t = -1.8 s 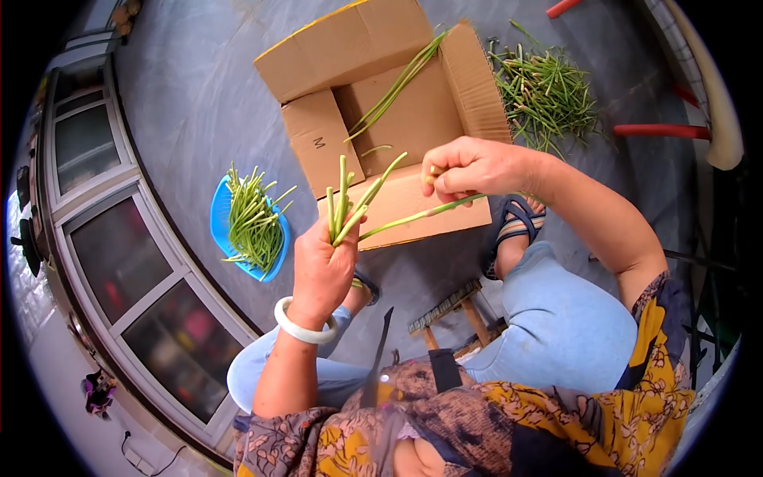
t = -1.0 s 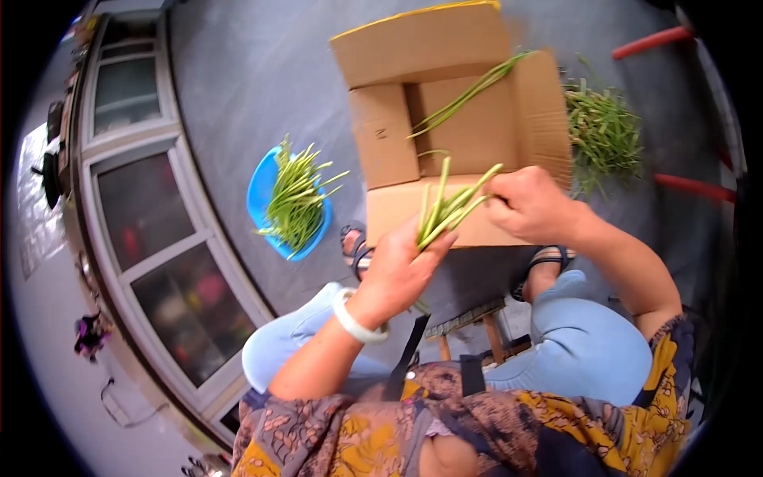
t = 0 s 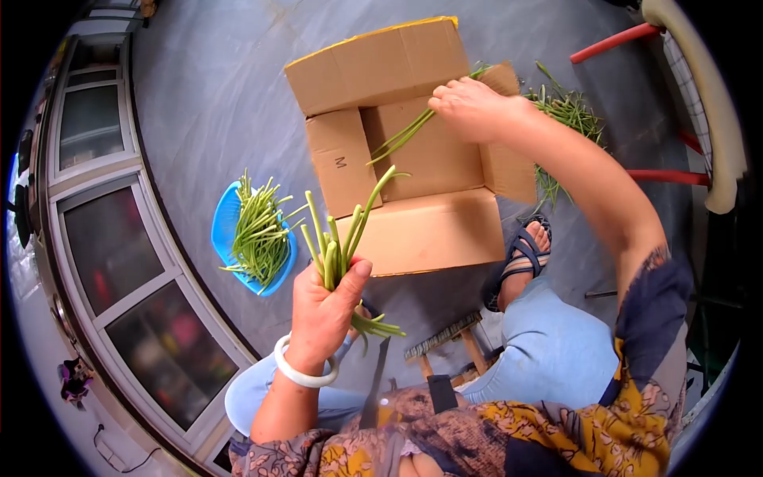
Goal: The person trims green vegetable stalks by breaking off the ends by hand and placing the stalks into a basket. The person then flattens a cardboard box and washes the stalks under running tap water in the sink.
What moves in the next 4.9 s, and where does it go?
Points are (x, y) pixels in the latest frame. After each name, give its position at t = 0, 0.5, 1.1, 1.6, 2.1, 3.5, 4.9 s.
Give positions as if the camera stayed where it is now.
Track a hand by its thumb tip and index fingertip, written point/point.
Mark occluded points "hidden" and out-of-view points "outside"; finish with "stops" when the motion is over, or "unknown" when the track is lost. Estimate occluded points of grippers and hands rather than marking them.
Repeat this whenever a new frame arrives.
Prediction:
small bunch of green stalks: (335, 262) (306, 268) (349, 358) (284, 457) (300, 408) (401, 390) (234, 378)
few long green stalks: (420, 120) (436, 130) (397, 369) outside (377, 422) (487, 412) (328, 369)
left hand: (366, 267)/(364, 267) (336, 266)/(336, 269) (379, 375)/(375, 344) (329, 476)/(314, 456) (338, 428)/(334, 422) (450, 407)/(428, 399) (273, 393)/(290, 385)
right hand: (453, 114)/(447, 110) (457, 120)/(453, 116) (416, 390)/(445, 359) outside/(431, 456) (450, 393)/(458, 372) (590, 267)/(598, 246) (638, 335)/(606, 229)

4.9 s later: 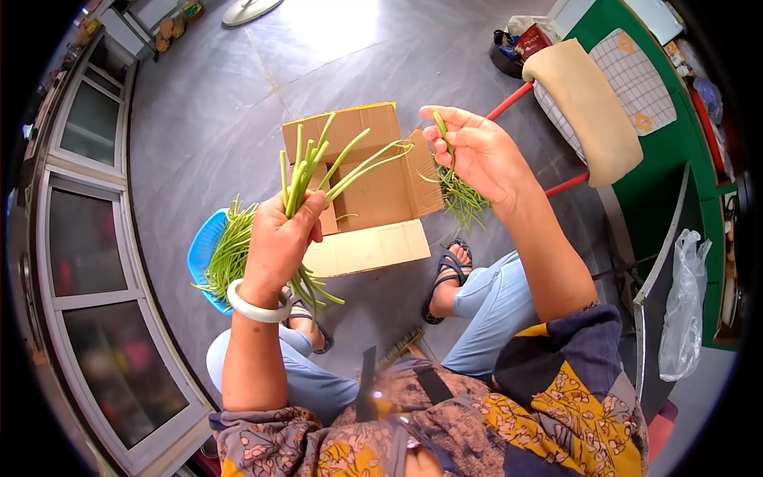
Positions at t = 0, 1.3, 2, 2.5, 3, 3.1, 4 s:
small bunch of green stalks: (294, 200) (316, 215) (324, 219) (323, 222) (309, 216) (310, 215) (222, 236)
few long green stalks: (355, 174) (361, 200) (368, 211) (366, 211) hidden hidden hidden
left hand: (323, 196)/(323, 211) (342, 208)/(343, 222) (352, 216)/(348, 236) (348, 212)/(345, 235) (332, 202)/(340, 216) (333, 203)/(341, 218) (236, 214)/(255, 224)
right hand: (449, 135)/(423, 114) (391, 207)/(390, 205) (393, 197)/(397, 196) (393, 207)/(396, 205) (480, 125)/(480, 124) (498, 124)/(499, 124) (410, 201)/(407, 194)

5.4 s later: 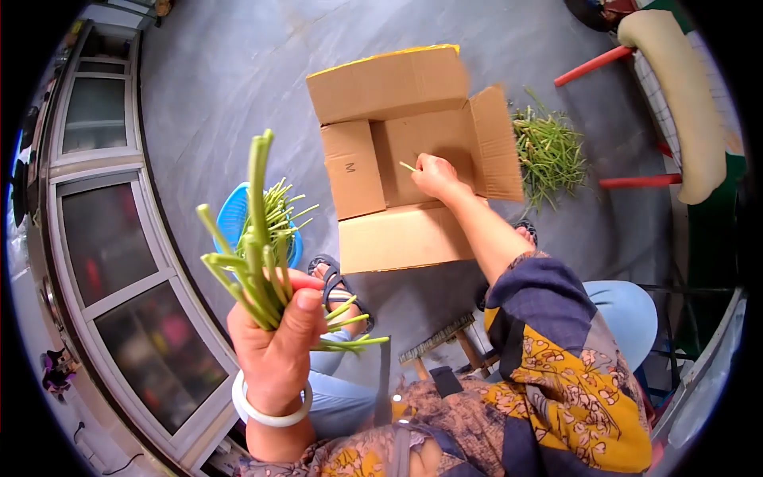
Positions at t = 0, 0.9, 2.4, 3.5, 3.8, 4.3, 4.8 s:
small bunch of green stalks: (265, 292) (269, 335) (258, 216) hidden hidden hidden hidden
open cardboard box: (411, 157) (411, 157) (411, 157) (411, 157) (409, 153) (412, 146) (396, 114)
left hand: (306, 287)/(312, 285) (285, 356)/(277, 331) (261, 233)/(231, 212) (322, 258)/(320, 247) (331, 230)/(338, 226) (332, 230)/(332, 206) (277, 222)/(277, 182)
right hand: (420, 172)/(423, 170) (330, 348)/(319, 344) (596, 239)/(571, 225) (462, 321)/(460, 302) (460, 312)/(459, 293) (481, 302)/(480, 285) (506, 236)/(506, 208)

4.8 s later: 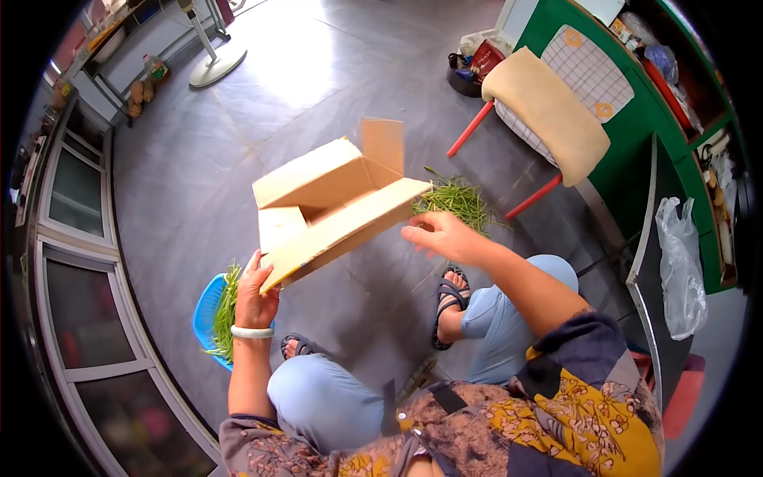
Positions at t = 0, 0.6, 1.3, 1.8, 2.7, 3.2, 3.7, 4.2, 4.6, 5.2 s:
open cardboard box: (334, 205) (330, 210) (393, 61) (404, 67) stops
left hand: (268, 267)/(263, 248) (277, 280)/(267, 255) (260, 278)/(260, 265) (266, 379)/(268, 373) (299, 464)/(300, 459) (228, 409)/(233, 403) (266, 340)/(262, 329) (265, 338)/(249, 326) (253, 336)/(248, 326) (264, 355)/(274, 354)
right hand: (407, 234)/(410, 229) (375, 208)/(364, 217) (405, 68)/(409, 76) (414, 242)/(400, 232) (376, 419)/(353, 402) (278, 359)/(269, 342) (202, 307)/(200, 300) (211, 320)/(209, 295) (220, 334)/(220, 309) (227, 316)/(217, 306)

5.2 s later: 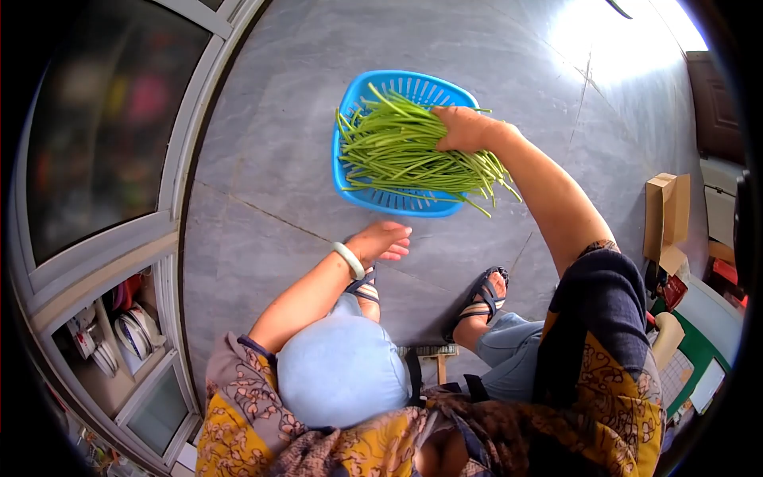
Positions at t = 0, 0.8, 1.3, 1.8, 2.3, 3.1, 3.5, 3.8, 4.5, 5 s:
large bundle of green stalks: (417, 149) (419, 150) (421, 164) (412, 171) (415, 171) (423, 190) (437, 205) (438, 207) (437, 207) (413, 208)
left hand: (407, 224)/(407, 228) (391, 199)/(395, 189) (372, 209)/(375, 198) (382, 207)/(389, 207) (404, 172)/(413, 171) (403, 171)/(428, 171) (419, 190)/(446, 191) (422, 196)/(454, 202) (402, 192)/(445, 192) (373, 193)/(420, 191)
right hand: (441, 148)/(433, 116) (442, 183)/(423, 119) (433, 154)/(436, 128) (427, 171)/(441, 138) (422, 161)/(435, 154) (412, 169)/(418, 188) (422, 194)/(427, 201) (420, 198)/(429, 204) (401, 194)/(419, 204) (388, 209)/(422, 174)

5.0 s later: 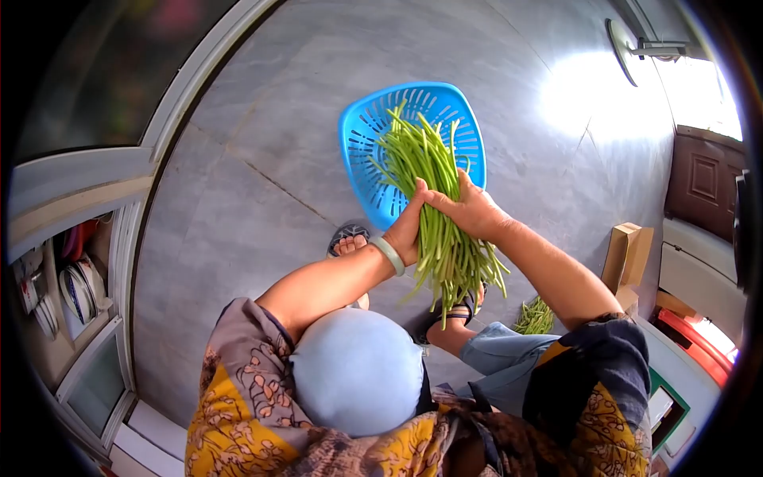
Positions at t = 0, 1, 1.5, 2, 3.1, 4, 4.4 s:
blue plastic basket: (411, 155) (402, 142) (396, 136) stops
large bundle of green stalks: (440, 203) (419, 193) (412, 187) (413, 187) (418, 181) stops
left hand: (422, 179)/(459, 188) (407, 172)/(433, 180) (397, 165)/(427, 173) stops
right hand: (430, 197)/(457, 174) (457, 179)/(457, 176) (446, 176)/(440, 175) (448, 177)/(443, 187) (467, 184)/(468, 170) (479, 161)/(473, 150) (470, 191)/(466, 187)

